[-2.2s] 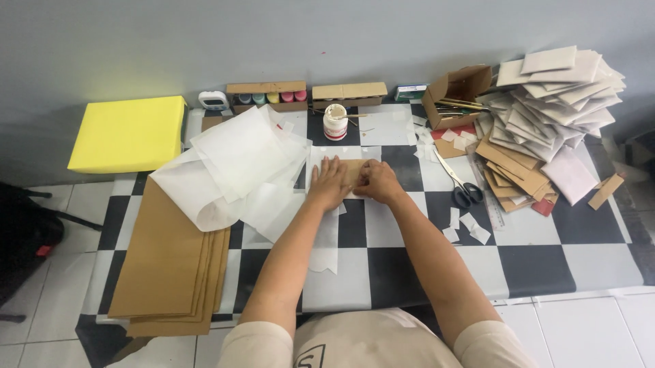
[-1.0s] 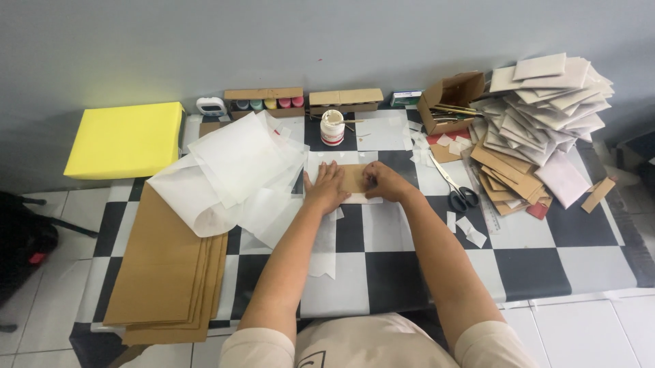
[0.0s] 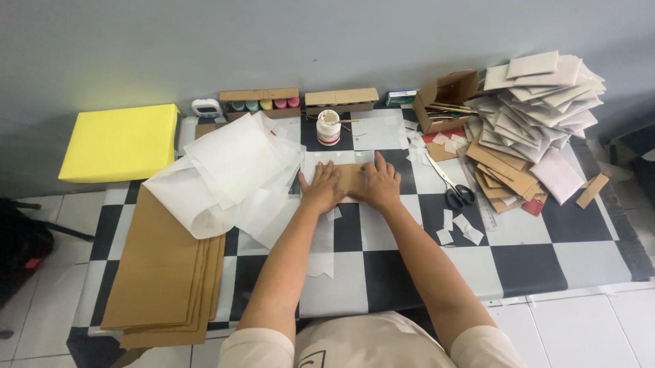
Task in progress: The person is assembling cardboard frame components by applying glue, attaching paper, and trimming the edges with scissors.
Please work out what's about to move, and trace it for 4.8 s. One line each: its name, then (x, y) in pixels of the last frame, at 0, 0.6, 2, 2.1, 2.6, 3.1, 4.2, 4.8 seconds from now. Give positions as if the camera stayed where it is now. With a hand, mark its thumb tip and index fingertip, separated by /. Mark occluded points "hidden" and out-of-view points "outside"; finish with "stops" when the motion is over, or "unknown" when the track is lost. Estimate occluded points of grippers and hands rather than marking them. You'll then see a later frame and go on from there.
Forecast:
left hand: (345, 190)/(339, 168) (340, 195)/(337, 170) (338, 195)/(340, 177) (338, 194)/(340, 179) (332, 194)/(337, 189) (338, 194)/(340, 164) (337, 193)/(340, 169) (338, 193)/(340, 176)
right hand: (349, 195)/(364, 170) (347, 195)/(361, 170) (355, 157)/(348, 152) (351, 155)/(345, 149) (356, 165)/(348, 167) (355, 175)/(347, 173) (354, 183)/(344, 173) (381, 183)/(373, 173)

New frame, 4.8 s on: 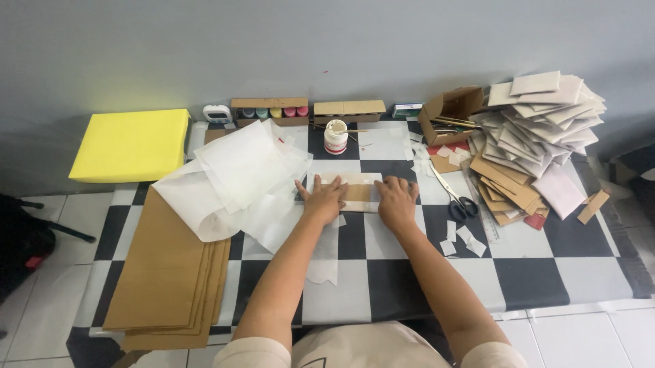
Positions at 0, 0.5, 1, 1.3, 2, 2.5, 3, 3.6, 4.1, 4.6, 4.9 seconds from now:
brown cardboard piece with white paper backing: (351, 192) (348, 193) (344, 191) (344, 192) (346, 193) (360, 195) (362, 199) (364, 200) (365, 200) (364, 197) (362, 193)
left hand: (343, 201)/(346, 185) (336, 203)/(347, 184) (340, 203)/(325, 167) (344, 204)/(311, 166) (335, 199)/(332, 202) (342, 213)/(339, 205) (357, 211)/(347, 187) (362, 225)/(346, 181) (363, 228)/(346, 176) (363, 201)/(336, 167) (342, 185)/(336, 184)
right hand: (386, 194)/(377, 183) (339, 202)/(356, 178) (339, 203)/(362, 176) (339, 203)/(366, 177) (372, 184)/(371, 173) (373, 208)/(385, 199) (380, 209)/(374, 193) (379, 212)/(368, 179) (382, 219)/(367, 172) (384, 206)/(388, 169) (388, 203)/(392, 195)

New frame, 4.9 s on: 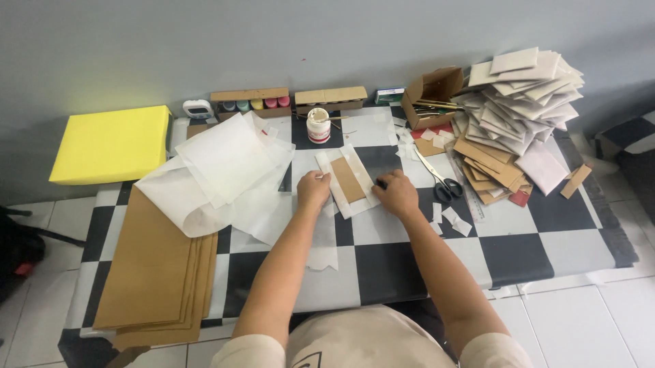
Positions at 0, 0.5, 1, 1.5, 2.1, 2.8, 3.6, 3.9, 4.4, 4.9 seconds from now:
black-handled scissors: (439, 180) (439, 180) (441, 178) (422, 181) (408, 174) (406, 174) (404, 175) (406, 174) (407, 174) (415, 171)
left hand: (328, 173)/(322, 173) (344, 189)/(345, 183) (373, 189)/(370, 170) (371, 177)/(358, 159) (363, 186)/(357, 167) (362, 186)/(357, 168) (362, 187)/(357, 168) (362, 188)/(357, 168) (363, 187)/(357, 168) (359, 183)/(352, 165)
right hand: (374, 188)/(378, 180) (412, 181)/(417, 186) (441, 192)/(443, 183) (428, 200)/(430, 179) (411, 198)/(417, 175) (409, 194)/(412, 174) (415, 193)/(411, 175) (418, 188)/(413, 175) (419, 187)/(412, 177) (423, 189)/(421, 172)

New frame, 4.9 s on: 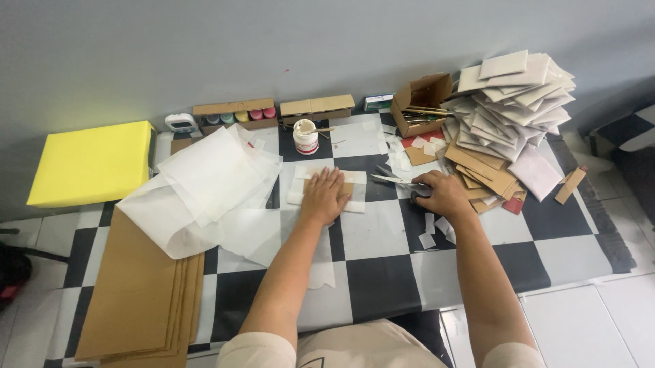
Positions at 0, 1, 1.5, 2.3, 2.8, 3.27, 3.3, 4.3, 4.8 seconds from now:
black-handled scissors: (406, 183) (389, 199) (389, 199) (390, 203) (389, 203) (386, 203) (386, 203) (390, 205) (380, 211)
left hand: (350, 195)/(343, 176) (344, 187)/(337, 171) (343, 185)/(337, 171) (349, 187)/(337, 171) (349, 188)/(338, 171) (348, 189)/(337, 171) (348, 189)/(337, 171) (339, 182)/(325, 171) (342, 182)/(327, 170)
right hand: (416, 199)/(413, 181) (413, 208)/(396, 194) (413, 204)/(398, 195) (412, 211)/(397, 199) (412, 210)/(396, 199) (408, 211)/(393, 201) (409, 211)/(393, 201) (404, 224)/(396, 206) (393, 228)/(387, 212)

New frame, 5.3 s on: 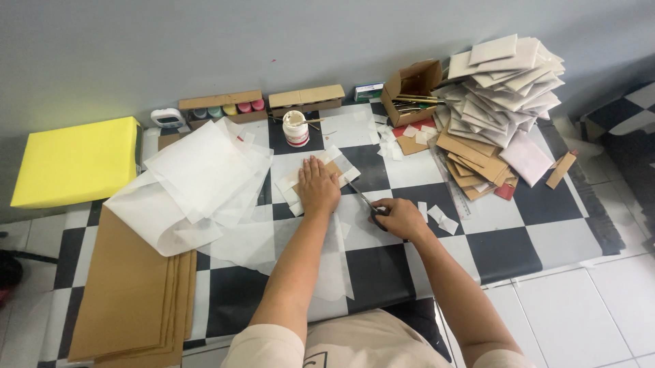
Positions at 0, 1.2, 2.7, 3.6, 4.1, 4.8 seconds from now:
black-handled scissors: (368, 203) (385, 192) (387, 192) (383, 196) (382, 202) (386, 208)
left hand: (335, 174)/(319, 163) (335, 174)/(319, 163) (340, 184)/(335, 167) stops
right hand: (375, 219)/(372, 206) (396, 210)/(392, 187) (407, 207)/(395, 187) (409, 208)/(393, 191) (400, 219)/(389, 199) (402, 225)/(395, 205)

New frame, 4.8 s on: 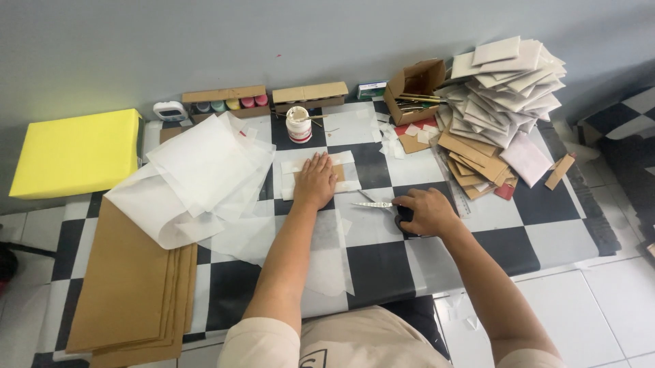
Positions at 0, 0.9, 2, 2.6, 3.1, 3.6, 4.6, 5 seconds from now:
black-handled scissors: (387, 204) (365, 205) (362, 201) (362, 201) (363, 200) (359, 203) (356, 194) (351, 188)
right hand: (402, 222)/(395, 202) (371, 222)/(370, 209) (370, 219)/(369, 208) (369, 219)/(369, 207) (370, 217)/(370, 206) (358, 218)/(362, 210) (360, 211)/(365, 201) (352, 202)/(357, 195)

